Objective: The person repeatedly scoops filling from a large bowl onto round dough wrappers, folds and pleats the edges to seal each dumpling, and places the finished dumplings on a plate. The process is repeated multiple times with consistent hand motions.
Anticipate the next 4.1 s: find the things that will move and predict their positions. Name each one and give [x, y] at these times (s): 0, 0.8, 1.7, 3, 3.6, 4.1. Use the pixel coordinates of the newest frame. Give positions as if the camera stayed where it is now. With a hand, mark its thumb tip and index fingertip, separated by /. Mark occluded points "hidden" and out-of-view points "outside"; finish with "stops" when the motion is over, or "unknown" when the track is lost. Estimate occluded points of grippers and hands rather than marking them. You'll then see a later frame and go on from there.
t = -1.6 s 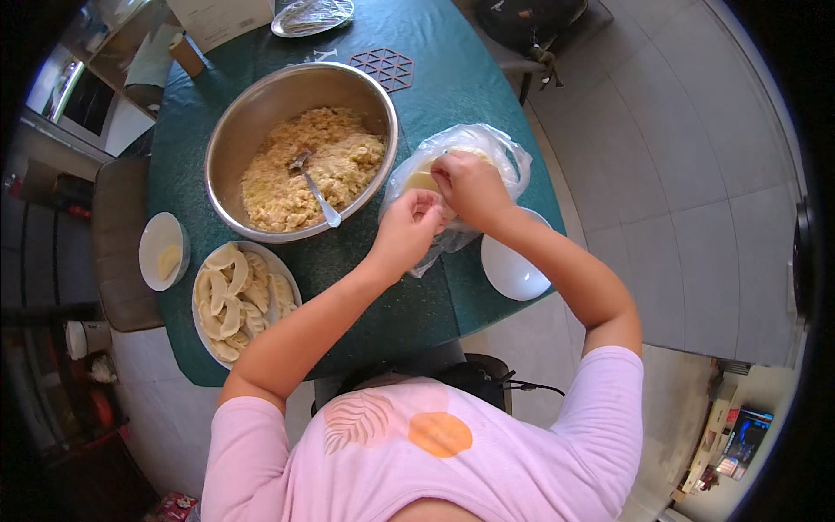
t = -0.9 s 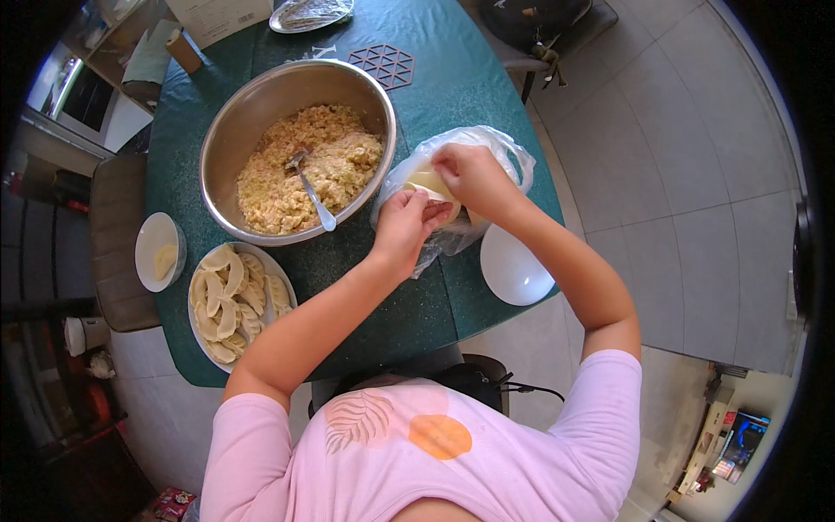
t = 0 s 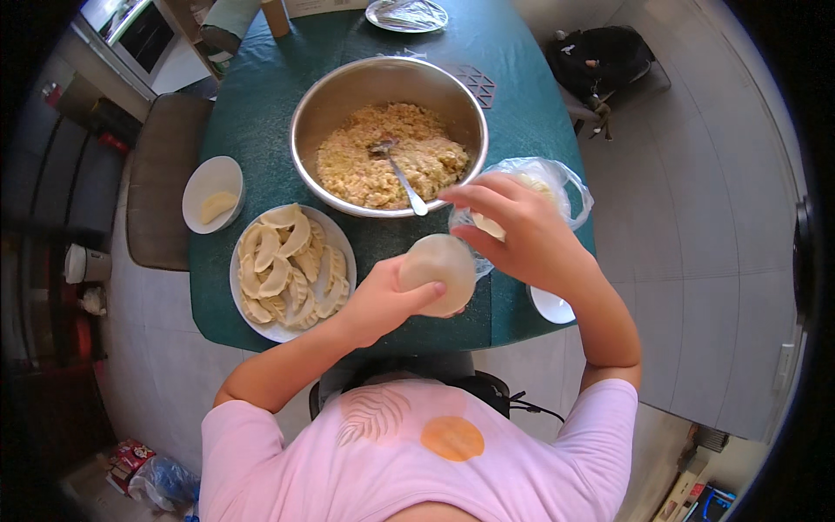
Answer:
round dough dumpling wrapper: [437, 274] [344, 295] [348, 305] [327, 249] [333, 205] [356, 183]
long metal spoon: [398, 175] [380, 117] [376, 164] [377, 197] [440, 133] [419, 155]
left hand: [445, 286]/[451, 268] [342, 286]/[347, 276] [336, 287]/[353, 279] [305, 226]/[326, 214] [306, 182]/[334, 174] [321, 150]/[356, 141]
right hand: [460, 241]/[446, 209] [393, 130]/[381, 121] [409, 180]/[400, 169] [426, 203]/[407, 207] [514, 133]/[488, 133] [512, 170]/[479, 161]

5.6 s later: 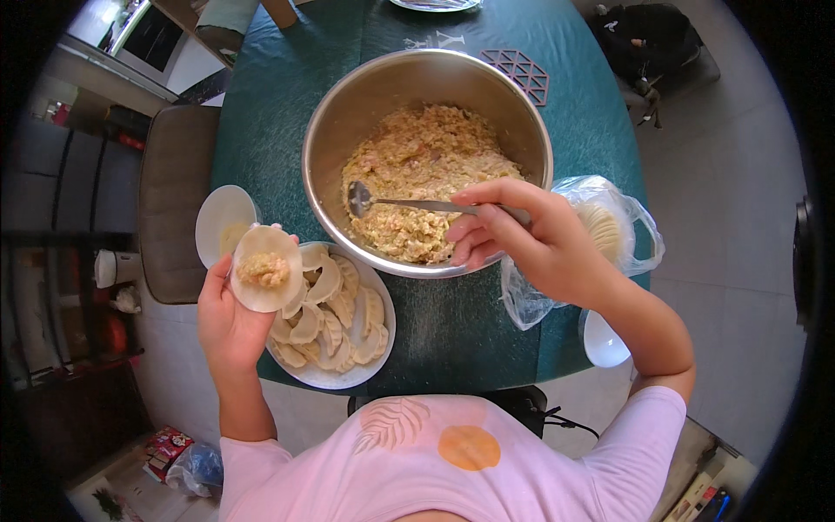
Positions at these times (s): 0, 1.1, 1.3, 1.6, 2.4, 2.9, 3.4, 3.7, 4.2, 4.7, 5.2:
round dough dumpling wrapper: [266, 269] [274, 272] [269, 280] [275, 281] [306, 265] [365, 234] [402, 224] [403, 225] [410, 229] [409, 228] [407, 223]
long metal spoon: [424, 205] [411, 221] [428, 215] [429, 209] [441, 243] [490, 157] [420, 277] [442, 284] [456, 281] [456, 285] [460, 301]
left hand: [227, 257]/[261, 228] [231, 259]/[270, 232] [229, 266]/[266, 237] [235, 268]/[271, 239] [260, 252]/[298, 228] [338, 271]/[371, 194] [371, 272]/[407, 178] [377, 280]/[412, 182] [388, 285]/[420, 186] [387, 283]/[417, 186] [385, 274]/[414, 186]
right hand: [487, 213]/[456, 204] [477, 209]/[456, 214] [498, 211]/[480, 206] [496, 245]/[479, 224] [531, 208]/[503, 225] [625, 155]/[590, 157] [514, 363]/[508, 340] [554, 380]/[541, 351] [555, 382]/[545, 350] [566, 395]/[556, 364] [582, 395]/[569, 364]

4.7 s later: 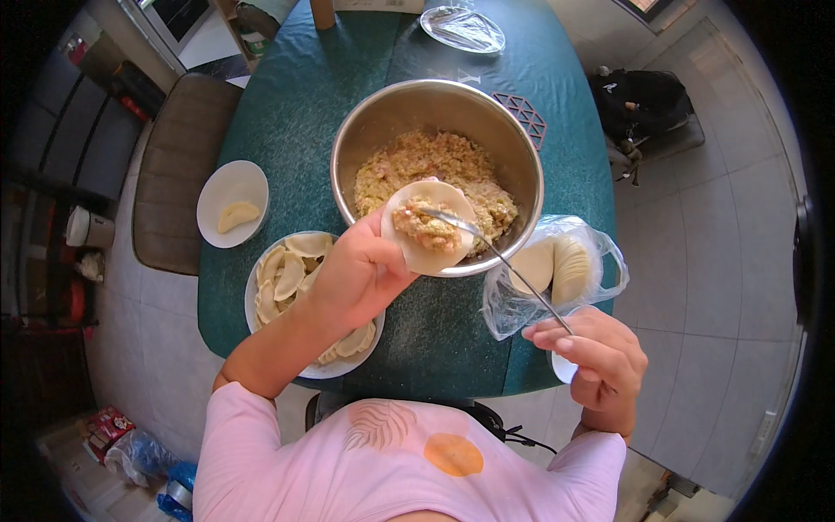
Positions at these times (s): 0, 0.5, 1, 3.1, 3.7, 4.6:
round dough dumpling wrapper: [428, 227] [427, 223] [377, 281] [544, 356] [561, 366] [560, 366]
long metal spoon: [497, 256] [498, 268] [457, 235] [451, 228] stops
left hand: [404, 270]/[437, 195] [403, 262]/[435, 194] [354, 319]/[382, 249] [529, 381]/[552, 331] [542, 391]/[568, 341] [538, 392]/[570, 344]
right hand: [557, 369]/[549, 342] [570, 368]/[559, 342] [483, 301]/[468, 283] [585, 340]/[571, 331] [592, 371]/[586, 365] [608, 366]/[592, 362]

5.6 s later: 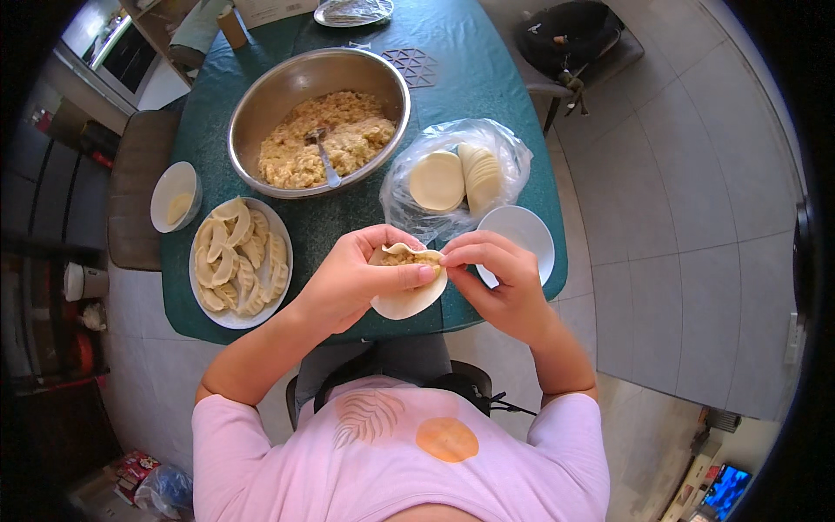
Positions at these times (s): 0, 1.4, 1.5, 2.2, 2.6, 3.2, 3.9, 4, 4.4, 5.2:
round dough dumpling wrapper: [408, 278] [415, 284] [415, 284] [413, 285] [412, 288] [415, 293] [416, 291] [416, 291] [420, 294] [423, 294]
left hand: [428, 274]/[423, 249] [437, 273]/[432, 260] [436, 273]/[431, 260] [438, 289]/[431, 269] [432, 286]/[428, 274] [431, 286]/[429, 273] [431, 285]/[429, 271] [426, 284]/[424, 270] [428, 296]/[433, 284] [427, 298]/[436, 276]
right hand: [450, 271]/[452, 260] [457, 284]/[455, 265] [459, 286]/[458, 266] [453, 299]/[457, 284] [453, 297]/[458, 282] [455, 302]/[459, 282] [457, 294]/[460, 276] stops

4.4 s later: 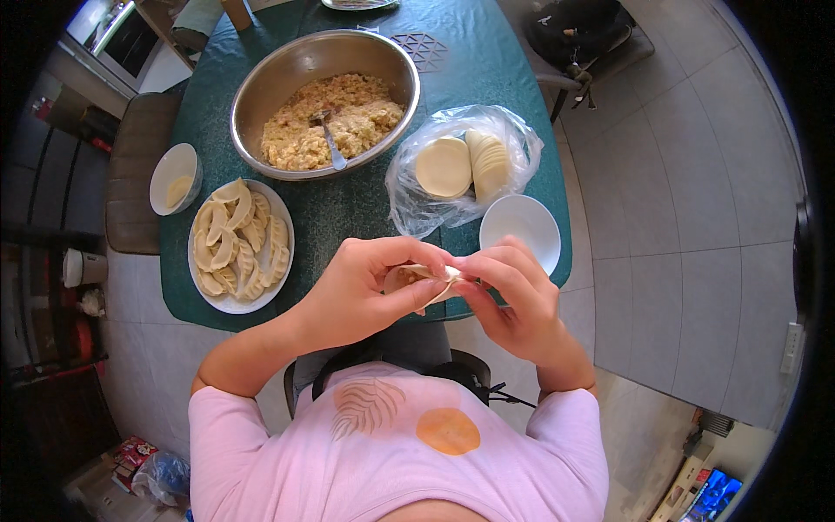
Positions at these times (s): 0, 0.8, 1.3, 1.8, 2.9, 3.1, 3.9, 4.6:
round dough dumpling wrapper: [425, 282] [429, 282] [433, 277] [434, 273] [435, 273] [438, 280] [440, 278] [444, 272]

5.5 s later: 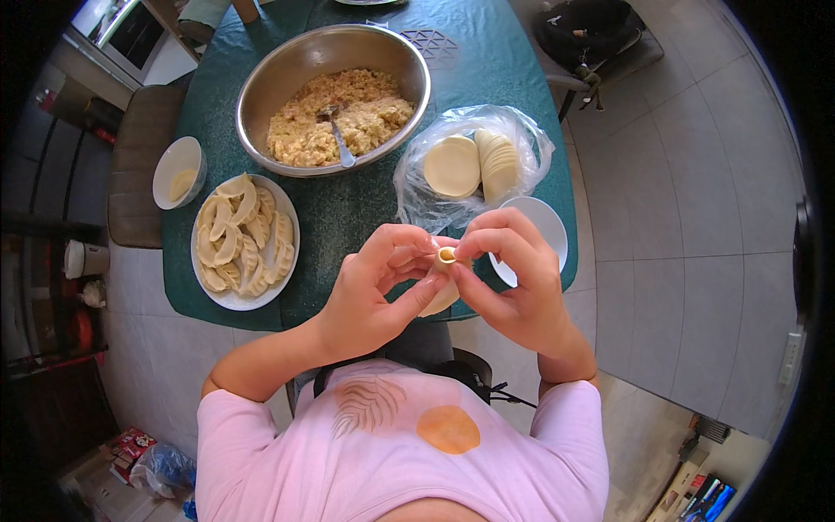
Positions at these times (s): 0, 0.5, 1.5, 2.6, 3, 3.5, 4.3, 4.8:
round dough dumpling wrapper: [441, 281] [435, 283] [287, 280] [262, 321] [234, 288] [236, 274] [232, 272] [239, 261]
left hand: [432, 283]/[431, 245] [427, 281]/[432, 246] [271, 261]/[310, 251] [252, 345]/[241, 311] [237, 308]/[225, 290] [231, 290]/[225, 273] [239, 287]/[227, 270] [261, 274]/[256, 259]
right hand: [456, 270]/[464, 249] [452, 265]/[450, 245] [328, 245]/[320, 240] [286, 294]/[285, 303] [249, 280]/[248, 269] [254, 270]/[252, 258] [452, 190]/[453, 183] [457, 195]/[455, 189]

